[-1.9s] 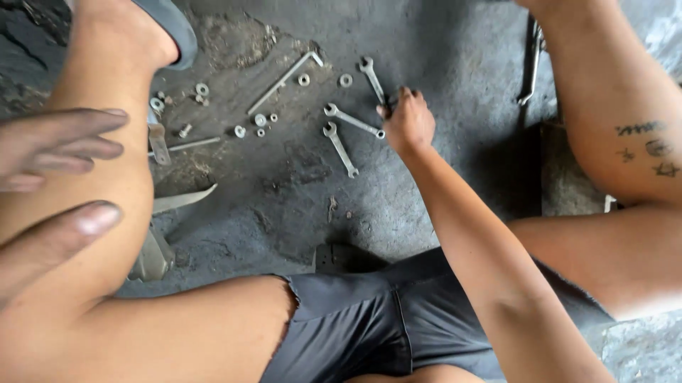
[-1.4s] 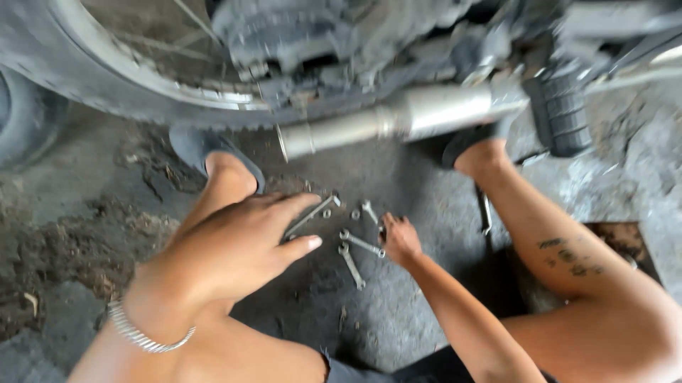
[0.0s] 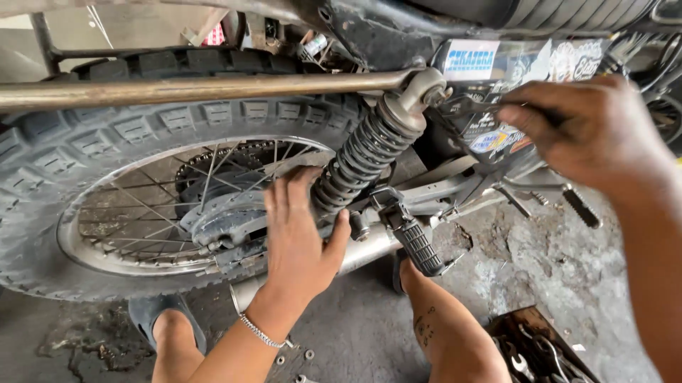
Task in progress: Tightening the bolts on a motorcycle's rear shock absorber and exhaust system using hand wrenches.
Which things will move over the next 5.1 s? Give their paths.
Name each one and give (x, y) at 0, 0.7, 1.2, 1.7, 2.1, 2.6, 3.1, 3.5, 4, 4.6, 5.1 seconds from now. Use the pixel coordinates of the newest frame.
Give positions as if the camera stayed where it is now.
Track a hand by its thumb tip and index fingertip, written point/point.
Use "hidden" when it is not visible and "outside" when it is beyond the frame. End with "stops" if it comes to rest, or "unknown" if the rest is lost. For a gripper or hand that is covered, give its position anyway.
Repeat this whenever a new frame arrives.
large silver open-end wrench: (501, 106) (459, 71) (471, 69) (428, 139) (435, 182) (500, 58) (471, 43) (448, 68) (470, 56) (425, 146) (518, 125)
left hand: (346, 210)/(316, 172) (354, 197)/(315, 165) (358, 197)/(319, 164) (354, 194)/(317, 161) (354, 199)/(319, 164) (352, 203)/(320, 165) (355, 198)/(323, 163) (357, 200)/(324, 164) (353, 199)/(320, 163) stops
right hand: (501, 117)/(504, 110) (481, 53)/(525, 56) (502, 53)/(490, 39) (435, 139)/(418, 179) (450, 198)/(449, 210) (514, 57)/(505, 37) (489, 42)/(488, 34) (482, 46)/(492, 40) (502, 55)/(477, 37) (434, 153)/(419, 183) (527, 135)/(530, 129)

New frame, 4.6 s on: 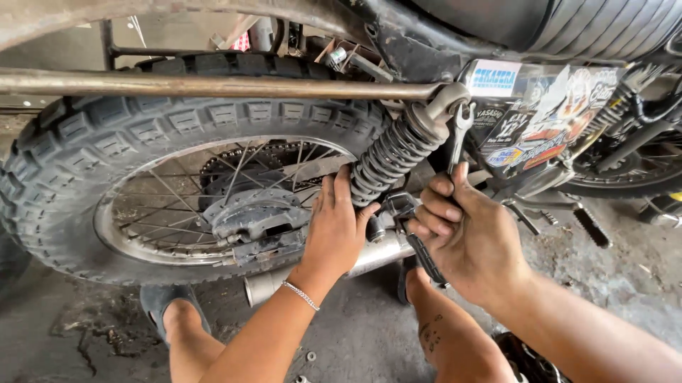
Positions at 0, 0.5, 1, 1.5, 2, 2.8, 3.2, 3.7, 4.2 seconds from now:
large silver open-end wrench: (456, 154) (546, 137) (518, 65) (504, 77) (441, 143) (508, 153) (522, 89) (509, 84) (497, 80)
shock absorber mounting nut: (466, 111) (461, 105) (462, 104) (458, 105) (463, 103) (452, 105) stops
right hand: (463, 161)/(447, 188) (552, 149)/(554, 143) (527, 65)/(532, 52) (515, 71)/(529, 66) (443, 151)/(421, 183) (508, 174)/(496, 181) (537, 94)/(526, 79) unknown

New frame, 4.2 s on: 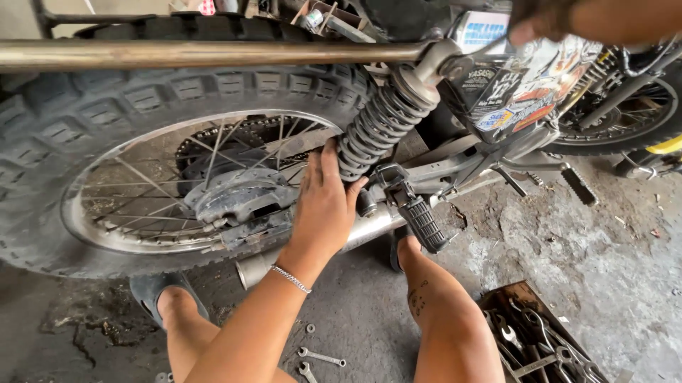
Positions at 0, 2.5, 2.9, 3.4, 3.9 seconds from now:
large silver open-end wrench: (499, 41) (476, 35) (457, 64) (496, 70) (433, 120)
shock absorber mounting nut: (453, 69) (451, 73) (449, 73) (437, 82) (438, 79)
left hand: (367, 177)/(334, 139) (365, 184)/(331, 146) (366, 188)/(334, 150) (361, 189)/(326, 153) (360, 183)/(323, 149)
right hand: (531, 58)/(524, 65) (497, 14)/outside (480, 58)/(470, 35) (512, 79)/(499, 83) (439, 130)/(416, 152)

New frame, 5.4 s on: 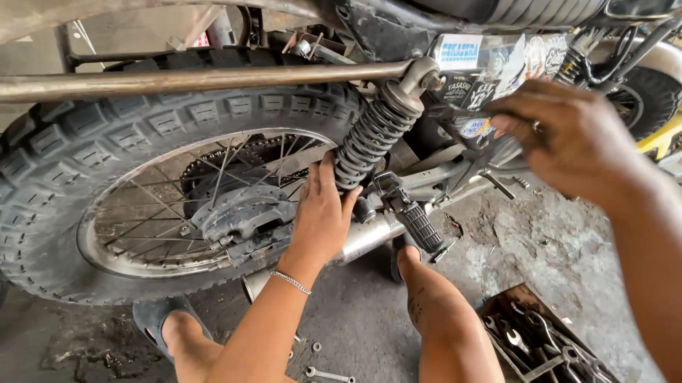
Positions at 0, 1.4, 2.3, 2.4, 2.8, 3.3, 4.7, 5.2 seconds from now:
large silver open-end wrench: (485, 114) hidden (410, 124) (406, 121) (424, 129) (445, 129) hidden hidden

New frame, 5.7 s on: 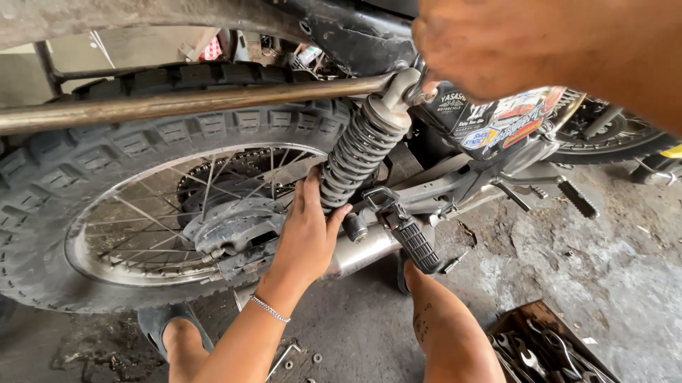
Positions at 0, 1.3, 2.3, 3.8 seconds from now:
large silver open-end wrench: (419, 66) (444, 113) (408, 132) (550, 161)
right hand: (449, 51)/(505, 59) (432, 109)/(448, 142) (407, 135)/(390, 182) (553, 162)/(524, 177)

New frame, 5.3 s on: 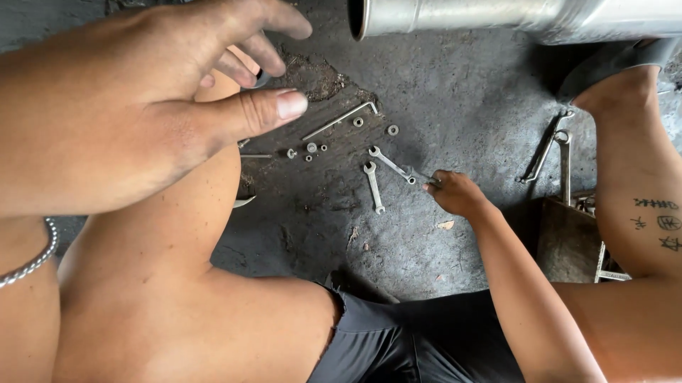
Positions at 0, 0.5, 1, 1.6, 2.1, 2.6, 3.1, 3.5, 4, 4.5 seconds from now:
large silver open-end wrench: (428, 179) (425, 173) (417, 173) (409, 175) (403, 175) (394, 169) (365, 121) (431, 137) (413, 134) (405, 134)
thick metal washer: (358, 122) (358, 122) (358, 122) (358, 122) (358, 122) (358, 122) (357, 125) (369, 134) (390, 150) (384, 157)
right hand: (425, 185)/(438, 193) (415, 177)/(425, 182) (414, 181)/(423, 178) (402, 178)/(413, 190) (405, 182)/(415, 196) (385, 175)/(398, 187) (354, 128)/(368, 124) (405, 139)/(416, 140) (399, 152)/(416, 152) (391, 152)/(404, 157)

